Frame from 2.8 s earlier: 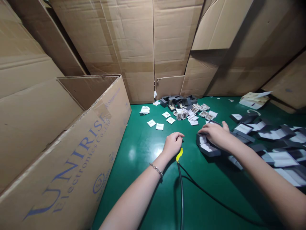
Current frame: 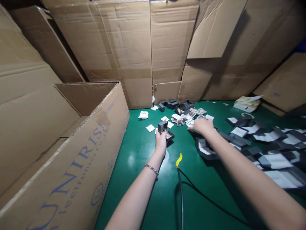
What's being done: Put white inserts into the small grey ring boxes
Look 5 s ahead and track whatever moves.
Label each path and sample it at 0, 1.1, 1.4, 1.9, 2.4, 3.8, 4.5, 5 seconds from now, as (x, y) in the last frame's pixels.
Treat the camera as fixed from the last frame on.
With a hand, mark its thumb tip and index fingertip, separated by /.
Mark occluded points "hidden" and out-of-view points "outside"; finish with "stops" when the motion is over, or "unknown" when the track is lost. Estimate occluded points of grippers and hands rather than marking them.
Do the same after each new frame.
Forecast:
small grey ring box: (165, 132) (165, 132) (164, 134) (166, 131) (167, 132) (176, 137) (178, 137) (178, 137)
white square insert: hidden (175, 120) (173, 134) (176, 130) (177, 131) (178, 136) (178, 138) (178, 140)
left hand: (167, 131)/(164, 128) (159, 129)/(166, 128) (160, 130)/(166, 130) (162, 128)/(167, 128) (162, 129)/(169, 130) (174, 133)/(176, 131) (178, 137)/(178, 133) (177, 137)/(177, 133)

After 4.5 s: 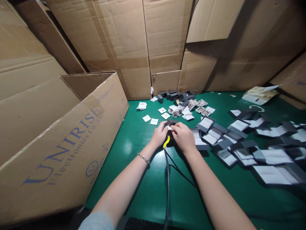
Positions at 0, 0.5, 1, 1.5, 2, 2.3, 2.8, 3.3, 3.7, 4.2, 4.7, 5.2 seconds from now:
small grey ring box: (170, 127) (170, 127) (170, 127) (167, 125) (165, 123) (164, 124) (161, 123) (158, 125) (158, 124) (158, 125) stops
white square insert: (170, 128) (170, 130) (168, 131) (166, 132) hidden hidden hidden (163, 126) (162, 128) (160, 128) (160, 130) (159, 131)
left hand: (169, 127)/(170, 123) (168, 127)/(170, 123) (169, 129)/(169, 123) (165, 128)/(165, 121) (163, 128)/(164, 121) (162, 129)/(163, 121) (162, 127)/(161, 121) (164, 125)/(163, 121) (164, 127)/(163, 122) (161, 122)/(162, 121) (160, 122)/(161, 121) (158, 121)/(160, 121)
right hand: (173, 130)/(170, 129) (172, 131)/(171, 132) (171, 131)/(169, 131) (169, 132)/(166, 130) (163, 135)/(162, 131) (162, 137)/(162, 133) (162, 135)/(162, 129) (169, 129)/(167, 124) (168, 129)/(166, 125) (169, 129)/(167, 125) (169, 130)/(166, 126) (169, 124)/(165, 120)

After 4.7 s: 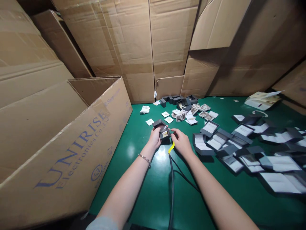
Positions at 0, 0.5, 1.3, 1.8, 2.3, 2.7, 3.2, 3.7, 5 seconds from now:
small grey ring box: (163, 132) (159, 129) (155, 123) (160, 126) (163, 127) (167, 129) stops
white square insert: (164, 134) (163, 135) (162, 127) (164, 128) (161, 128) hidden hidden hidden hidden
bunch of white inserts: hidden hidden (178, 114) (176, 127) (177, 134) (177, 138) (174, 138) (179, 132) (167, 137)
left hand: (164, 126)/(165, 125) (162, 125)/(164, 125) (158, 123)/(161, 122) (155, 121)/(163, 119) (157, 122)/(160, 121) (163, 126)/(163, 122) (162, 126)/(160, 121) (159, 127)/(157, 121) (171, 138)/(171, 136)
right hand: (173, 134)/(169, 130) (173, 128)/(169, 125) (180, 115)/(178, 116) (180, 124)/(179, 124) (183, 133)/(179, 129) (185, 138)/(177, 130) (175, 141)/(173, 129) (176, 134)/(180, 122) (171, 140)/(167, 129)

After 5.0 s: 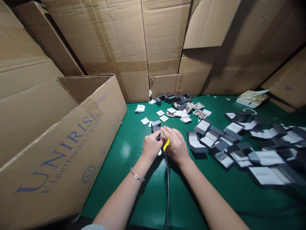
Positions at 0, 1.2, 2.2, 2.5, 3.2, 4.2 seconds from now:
bunch of white inserts: (162, 135) (162, 128) (164, 130) (165, 132) (166, 132) (164, 134)
left hand: (165, 137)/(165, 135) (166, 134)/(162, 126) (167, 138)/(165, 127) (169, 140)/(167, 129) (168, 140)/(167, 129) (165, 139)/(163, 125)
right hand: (165, 138)/(160, 128) (167, 133)/(163, 133) (166, 134)/(163, 132) (165, 135)/(163, 134) (165, 135)/(164, 135) (165, 138)/(165, 124)

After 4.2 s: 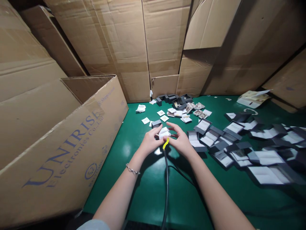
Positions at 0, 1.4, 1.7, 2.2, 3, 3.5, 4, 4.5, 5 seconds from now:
small grey ring box: (157, 125) (157, 125) (157, 125) (158, 129) (163, 129) stops
bunch of white inserts: (164, 133) (164, 136) (165, 136) (171, 130) (168, 132) (166, 136) stops
left hand: (165, 138)/(163, 124) (166, 143)/(163, 134) (166, 143)/(164, 134) (161, 138)/(153, 132) (164, 140)/(152, 119) stops
right hand: (165, 137)/(165, 124) (165, 141)/(163, 131) (165, 142)/(163, 133) (170, 133)/(171, 127) (168, 137)/(167, 130) (168, 139)/(164, 133) stops

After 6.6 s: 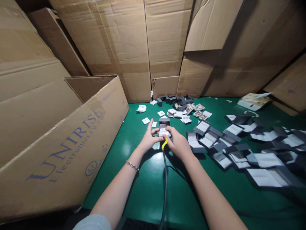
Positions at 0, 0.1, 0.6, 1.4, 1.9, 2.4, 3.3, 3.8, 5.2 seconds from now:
small grey ring box: (164, 127) (165, 127) (164, 126) (162, 130) (161, 137) (160, 133) stops
left hand: (165, 138)/(151, 119) (165, 137)/(152, 120) (167, 136)/(157, 121) (167, 137)/(163, 128) (162, 132)/(164, 130) (161, 131)/(158, 125) (165, 135)/(160, 126) (166, 136)/(159, 125) (168, 138)/(162, 126)

